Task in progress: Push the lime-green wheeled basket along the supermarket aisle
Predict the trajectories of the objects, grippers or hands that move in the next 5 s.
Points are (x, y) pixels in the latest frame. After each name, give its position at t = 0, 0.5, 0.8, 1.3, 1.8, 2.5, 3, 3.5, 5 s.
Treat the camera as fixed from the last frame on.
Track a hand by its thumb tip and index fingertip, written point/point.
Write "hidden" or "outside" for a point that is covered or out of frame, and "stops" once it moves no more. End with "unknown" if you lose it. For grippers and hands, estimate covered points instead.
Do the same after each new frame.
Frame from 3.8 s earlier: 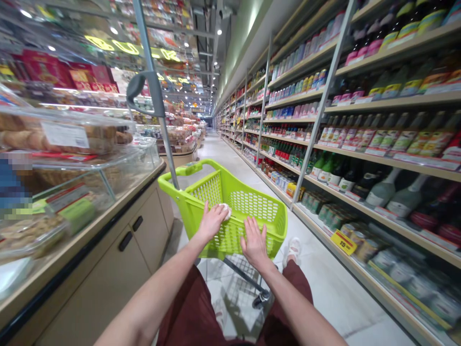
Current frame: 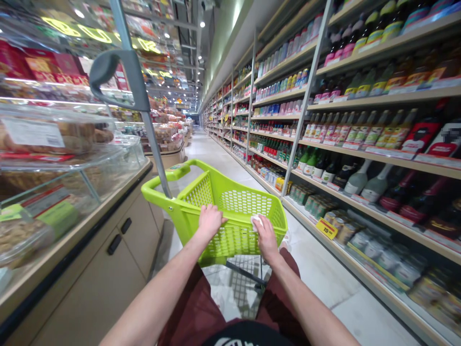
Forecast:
crumpled white wipe: (256, 222) (236, 211) (248, 212) (223, 211) (211, 208) (184, 205) (211, 209) (243, 213) (249, 214)
left hand: (227, 217)/(220, 219) (219, 215)/(223, 211) (205, 217)/(210, 206) (200, 219)/(204, 204) (192, 218)/(196, 203) (177, 218)/(181, 201) (196, 222)/(202, 209) (207, 222)/(213, 209) (236, 229)/(241, 217)
right hand: (262, 231)/(253, 220) (241, 217)/(235, 208) (251, 219)/(245, 209) (231, 219)/(223, 209) (216, 216)/(209, 206) (190, 211)/(183, 200) (216, 219)/(211, 206) (245, 221)/(238, 213) (255, 224)/(245, 215)

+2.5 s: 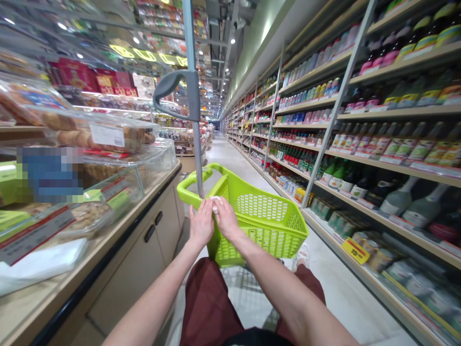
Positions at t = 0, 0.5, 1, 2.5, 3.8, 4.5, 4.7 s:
crumpled white wipe: (215, 205) (238, 212) (269, 220) (274, 222) (217, 195) (204, 217) (206, 219)
left hand: (209, 217)/(213, 201) (224, 223)/(230, 211) (235, 224)/(240, 212) (262, 235)/(266, 224) (198, 218)/(197, 204) (191, 237)/(190, 223) (194, 239)/(195, 224)
right hand: (220, 212)/(215, 201) (242, 222)/(238, 209) (270, 228)/(263, 219) (279, 232)/(270, 222) (223, 206)/(213, 198) (208, 233)/(200, 229) (212, 234)/(203, 231)

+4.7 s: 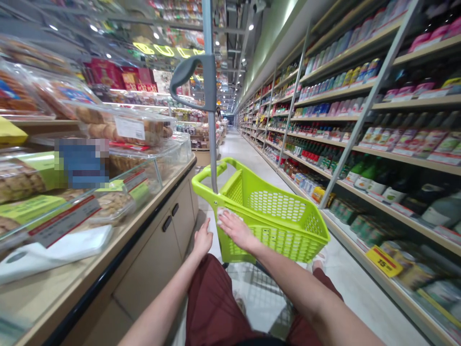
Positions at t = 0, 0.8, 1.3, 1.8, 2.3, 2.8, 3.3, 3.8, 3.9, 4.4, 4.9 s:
crumpled white wipe: (221, 215) (238, 236) (247, 234) (263, 216) (266, 223) (279, 223) (294, 240) (302, 242) (303, 232) (308, 233) (307, 224)
left hand: (209, 234)/(210, 219) (238, 242)/(241, 236) (236, 257)/(241, 242) (241, 252)/(243, 232) (243, 246)/(244, 227) (263, 252)/(268, 234) (291, 245)/(292, 249) (301, 259)/(310, 257) (301, 253)/(308, 245) (276, 245)/(276, 227) (273, 249)/(277, 232)
right hand: (226, 231)/(218, 226) (243, 242)/(236, 230) (249, 248)/(242, 242) (266, 233)/(257, 225) (273, 238)/(265, 231) (285, 237)/(277, 230) (302, 248)/(295, 234) (308, 252)/(300, 240) (309, 244)/(301, 234) (307, 245)/(299, 239) (305, 234)/(296, 227)

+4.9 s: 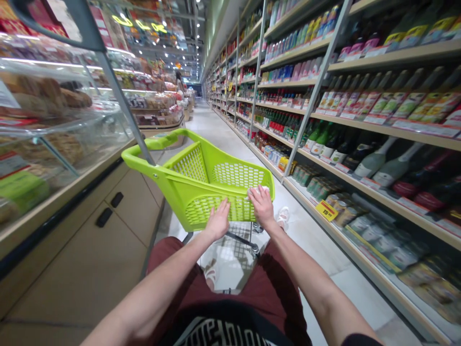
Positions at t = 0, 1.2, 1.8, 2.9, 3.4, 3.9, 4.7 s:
crumpled white wipe: (256, 193) (214, 193) (195, 209) (174, 207) (169, 206) (200, 203) (227, 196)
left hand: (225, 222)/(230, 205) (193, 222)/(198, 206) (198, 213)/(199, 210) (158, 220)/(161, 210) (177, 209)/(181, 204) (183, 225)/(191, 210) (207, 222)/(215, 207)
right hand: (253, 203)/(246, 198) (216, 204)/(208, 199) (198, 209)/(189, 202) (171, 212)/(167, 210) (176, 209)/(164, 199) (199, 212)/(193, 209) (229, 204)/(222, 197)

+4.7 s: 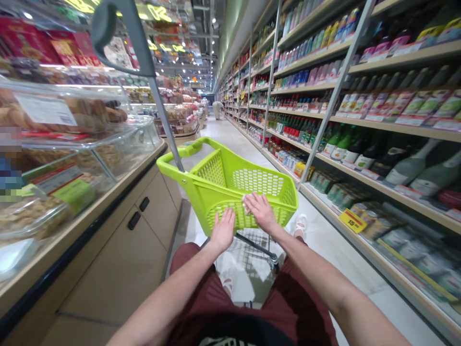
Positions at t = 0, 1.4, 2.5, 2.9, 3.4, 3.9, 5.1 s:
crumpled white wipe: (248, 203) (261, 202) (230, 211) (221, 203) (220, 208) (202, 201) (242, 190)
left hand: (229, 229)/(236, 214) (234, 223)/(240, 210) (235, 216)/(235, 214) (224, 215)/(227, 206) (199, 225)/(202, 210) (189, 225)/(189, 206) (194, 196)/(197, 177)
right hand: (251, 212)/(243, 205) (258, 213)/(249, 208) (234, 222)/(229, 209) (229, 208)/(220, 203) (217, 216)/(209, 213) (199, 210)/(190, 207) (241, 196)/(232, 190)

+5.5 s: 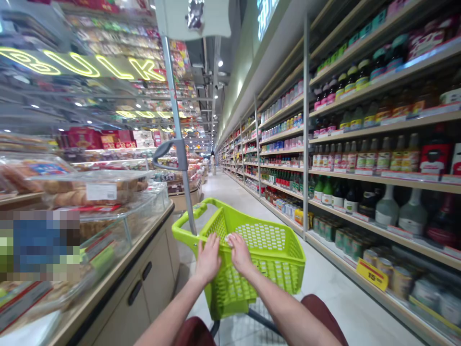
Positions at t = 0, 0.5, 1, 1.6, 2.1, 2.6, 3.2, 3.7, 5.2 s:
crumpled white wipe: (230, 239) (237, 240) (243, 246) (240, 245) (244, 251) (266, 255) (268, 252) (242, 241) (213, 201)
left hand: (219, 257)/(221, 238) (237, 241)/(236, 233) (244, 248)/(244, 248) (239, 250)/(242, 245) (239, 259)/(239, 242) (229, 266)/(232, 245) (248, 270)/(245, 246) (211, 249)/(210, 234) (210, 255)/(209, 233)
right hand: (234, 247)/(228, 236) (245, 232)/(237, 229) (276, 263)/(273, 250) (261, 268)/(254, 249) (244, 262)/(243, 245) (273, 262)/(266, 251) (275, 259)/(267, 247) (248, 246)/(240, 237) (210, 218)/(208, 210)

